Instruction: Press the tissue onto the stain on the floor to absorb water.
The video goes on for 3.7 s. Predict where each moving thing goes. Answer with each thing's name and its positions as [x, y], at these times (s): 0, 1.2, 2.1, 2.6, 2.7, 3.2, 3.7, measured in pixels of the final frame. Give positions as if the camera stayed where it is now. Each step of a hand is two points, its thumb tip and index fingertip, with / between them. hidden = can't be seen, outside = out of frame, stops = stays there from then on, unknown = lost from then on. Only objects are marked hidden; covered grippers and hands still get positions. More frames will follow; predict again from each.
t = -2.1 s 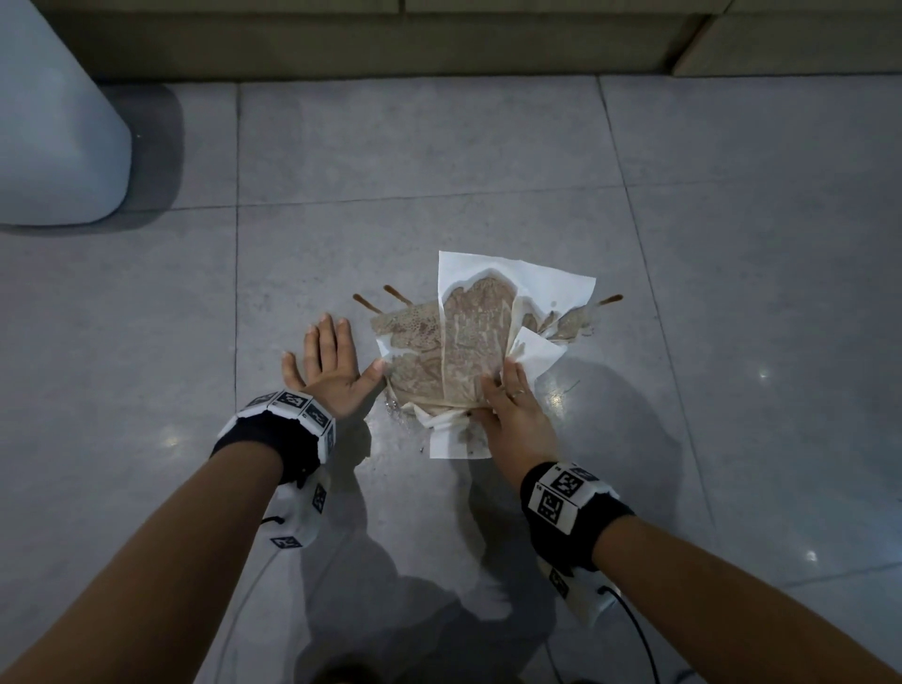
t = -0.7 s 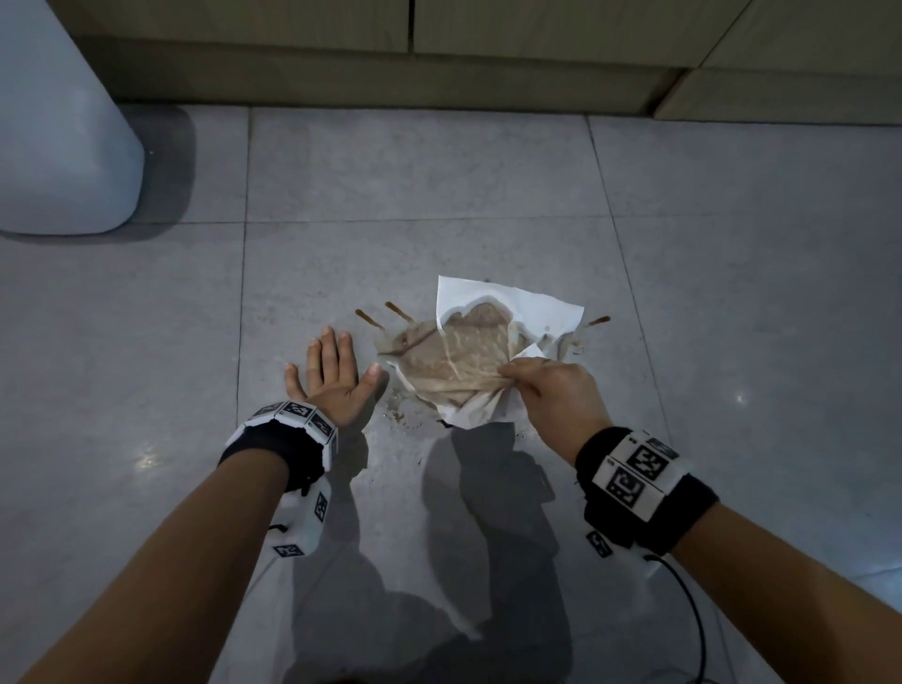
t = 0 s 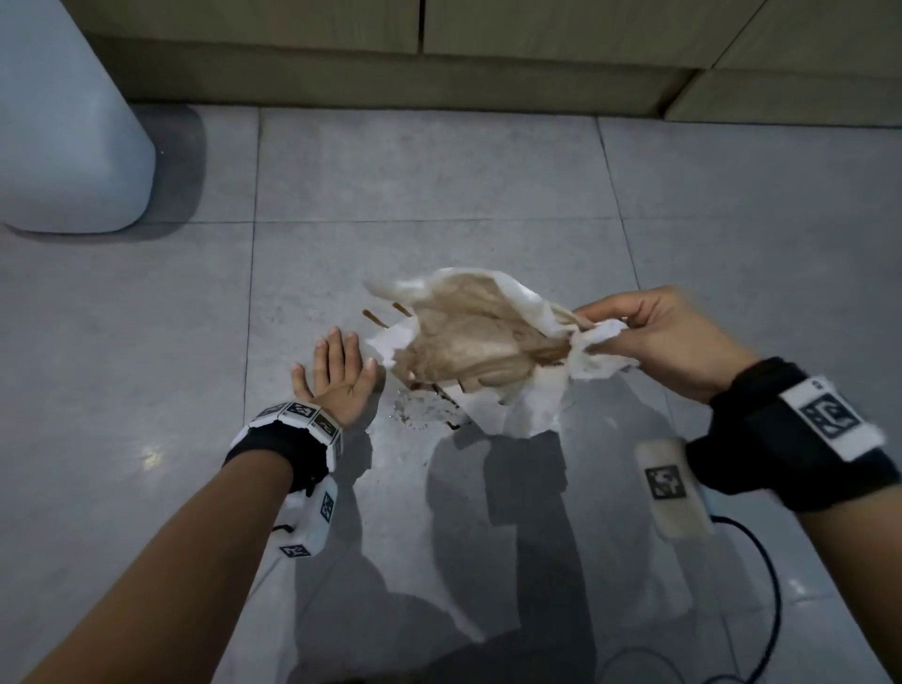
brown-stained tissue: [486, 346] [461, 347] [448, 336] [419, 347] [414, 354] [407, 352] [389, 330]
left hand: [374, 362]/[351, 338] [374, 364]/[351, 332] [373, 365]/[351, 334] [382, 363]/[351, 332] [388, 369]/[353, 334] [407, 435]/[350, 333] [407, 451]/[348, 329]
right hand: [575, 344]/[560, 336] [458, 410]/[438, 357] [464, 322]/[452, 320] [420, 383]/[426, 366] [416, 407]/[424, 382] [434, 392]/[416, 359] [395, 342]/[388, 327]

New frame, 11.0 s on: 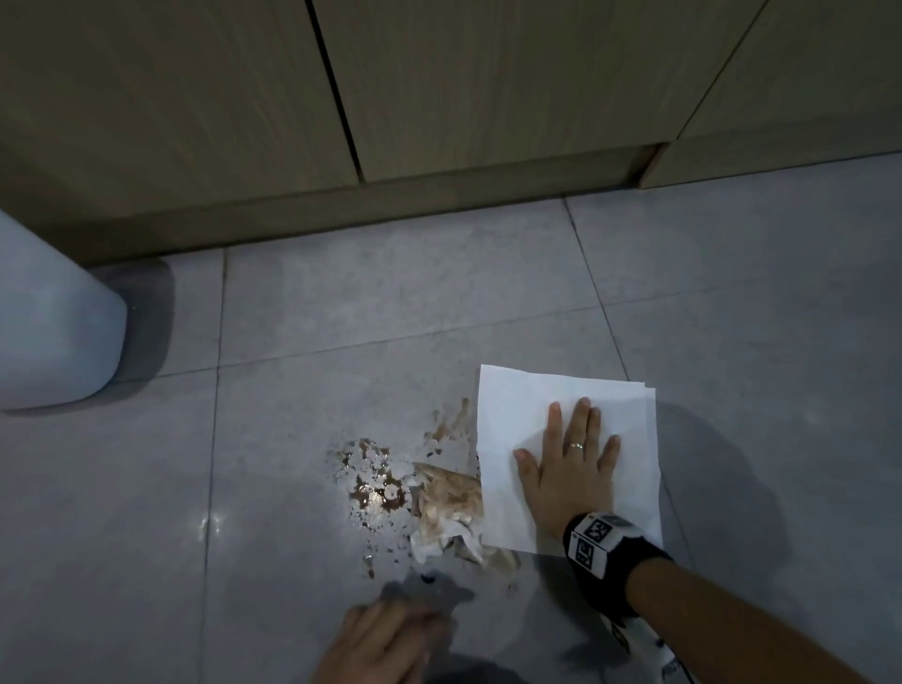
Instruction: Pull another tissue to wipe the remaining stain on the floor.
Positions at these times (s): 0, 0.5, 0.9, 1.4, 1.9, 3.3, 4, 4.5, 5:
brown-stained tissue: [448, 512] [452, 491] [450, 489] [364, 483] [277, 481] [259, 489] [282, 475] [273, 482] [291, 470]
white tissue sheets: [567, 460] [565, 461] [567, 459] [574, 442] [471, 474] [466, 473] [487, 510] [491, 488] [569, 461]
left hand: [433, 651]/[452, 608] [521, 554]/[468, 504] [468, 509]/[463, 469] [363, 478]/[365, 474] [273, 475]/[284, 464] [254, 491]/[268, 453] [275, 473]/[288, 455] [265, 478]/[276, 458] [283, 466]/[296, 446]
right hand: [523, 434]/[551, 430] [509, 456]/[558, 401] [510, 454]/[555, 400] [543, 435]/[564, 401] [422, 473]/[442, 425] [421, 518]/[410, 446] [420, 543]/[423, 462] [446, 496]/[447, 448] [510, 448]/[555, 411]

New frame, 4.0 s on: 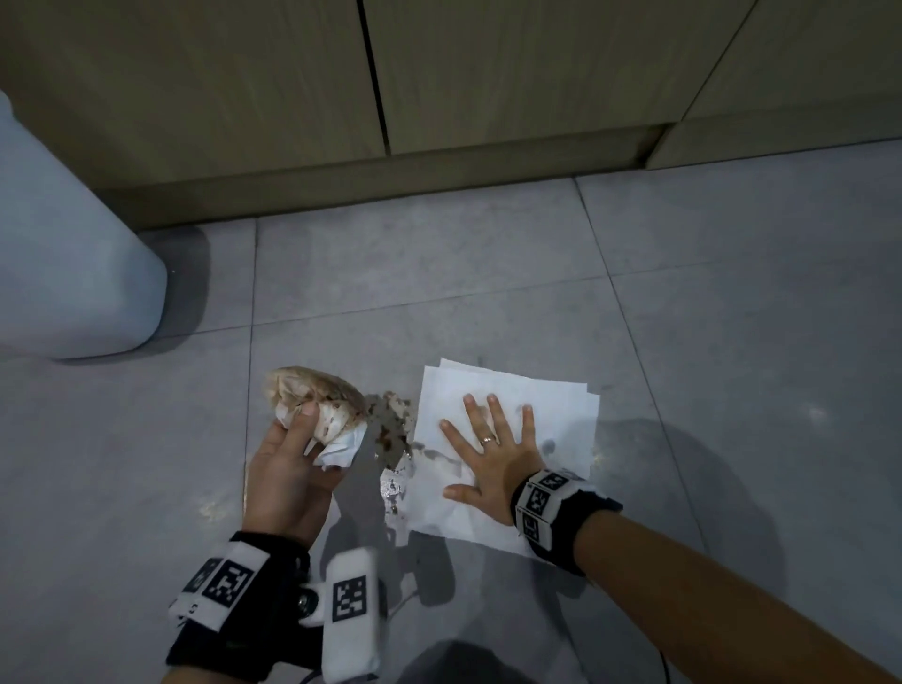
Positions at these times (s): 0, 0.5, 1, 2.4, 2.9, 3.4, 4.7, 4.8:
brown-stained tissue: [318, 410] [312, 415] [326, 407] [349, 414] [272, 410] [254, 419] [246, 410] [246, 412]
white tissue sheets: [502, 454] [506, 436] [577, 416] [446, 440] [414, 469] [413, 473] [419, 450] [420, 448]
left hand: [315, 405]/[326, 389] [306, 407]/[317, 389] [322, 399]/[333, 383] [348, 415]/[343, 407] [266, 407]/[262, 400] [248, 420]/[243, 415] [238, 410]/[236, 405] [238, 411]/[237, 405]
right hand: [441, 481]/[442, 413] [464, 442]/[464, 402] [523, 404]/[565, 371] [410, 449]/[411, 412] [368, 496]/[369, 438] [355, 517]/[347, 428] [363, 458]/[370, 403] [368, 450]/[378, 394]

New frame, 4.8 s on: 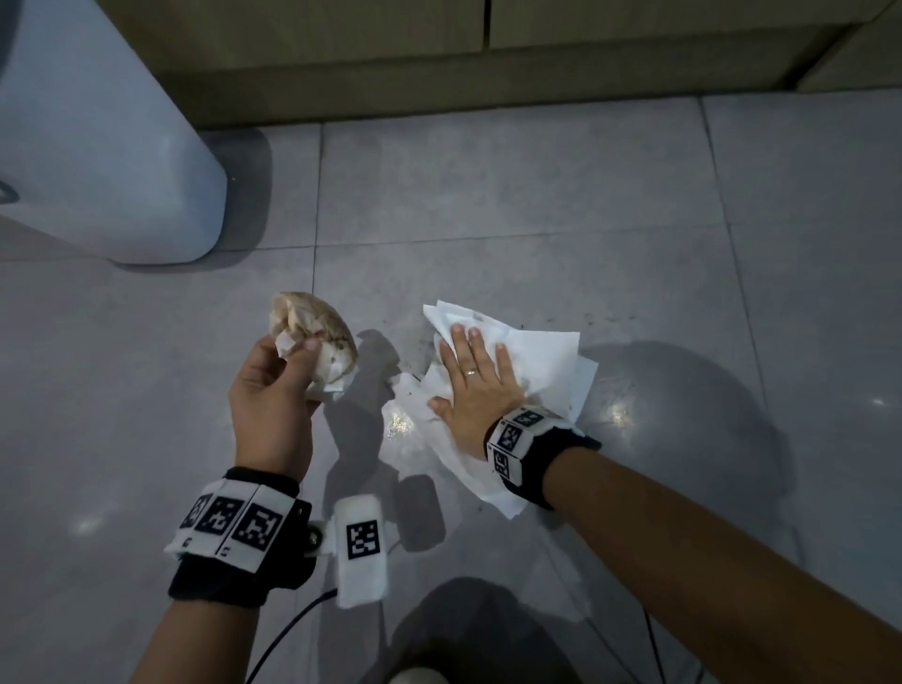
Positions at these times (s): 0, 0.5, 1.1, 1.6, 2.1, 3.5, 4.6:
brown-stained tissue: [316, 340] [321, 339] [307, 339] [292, 339] [277, 319] [404, 358] [394, 341]
white tissue sheets: [488, 396] [463, 406] [447, 390] [409, 388] [430, 394] [507, 380] [492, 373]
left hand: [309, 338]/[311, 332] [315, 335]/[316, 329] [303, 340]/[306, 334] [292, 337]/[300, 322] [267, 308]/[299, 300] [386, 368]/[413, 353] [375, 344]/[404, 357]
right hand: [433, 392]/[446, 334] [406, 413]/[404, 357] [390, 404]/[385, 350] [353, 401]/[344, 355] [385, 423]/[357, 373] [501, 443]/[475, 327] [497, 383]/[481, 370]

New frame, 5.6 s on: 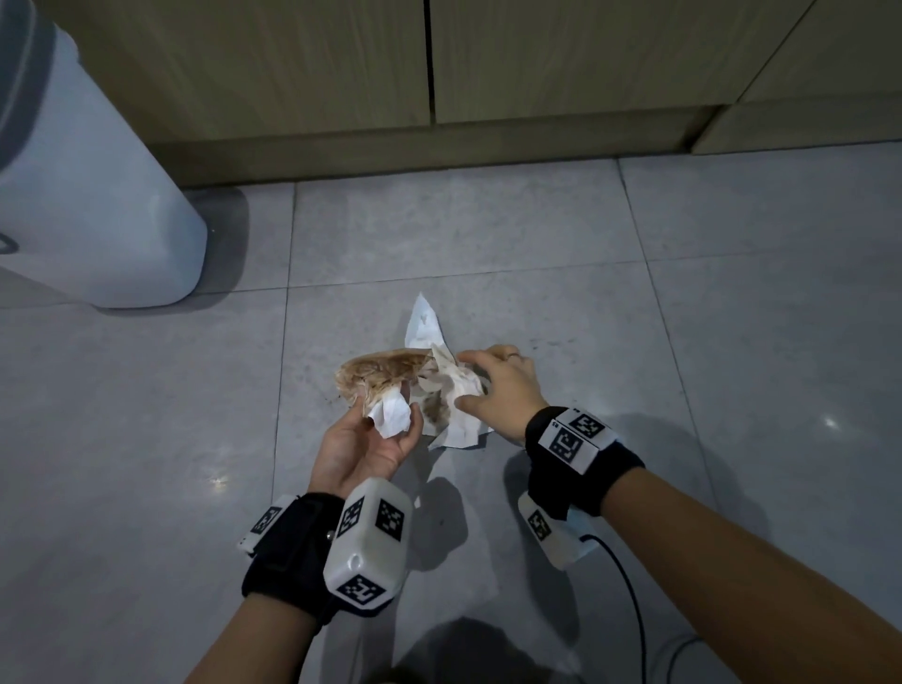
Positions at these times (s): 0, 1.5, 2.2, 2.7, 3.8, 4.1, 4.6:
brown-stained tissue: [382, 385] [380, 392] [312, 361] [268, 349] [287, 367] [312, 375] [352, 375]
white tissue sheets: [445, 386] [414, 393] [398, 415] [367, 392] [381, 449] [400, 449] [429, 470]
left hand: [386, 386]/[398, 382] [376, 394]/[375, 391] [306, 364]/[324, 361] [279, 345]/[284, 339] [281, 371]/[297, 366] [305, 372]/[324, 374] [340, 369]/[367, 380]
right hand: [457, 400]/[457, 353] [445, 385]/[390, 363] [428, 415]/[396, 386] [383, 391]/[364, 363] [385, 474]/[382, 460] [425, 482]/[431, 481] [441, 473]/[416, 441]

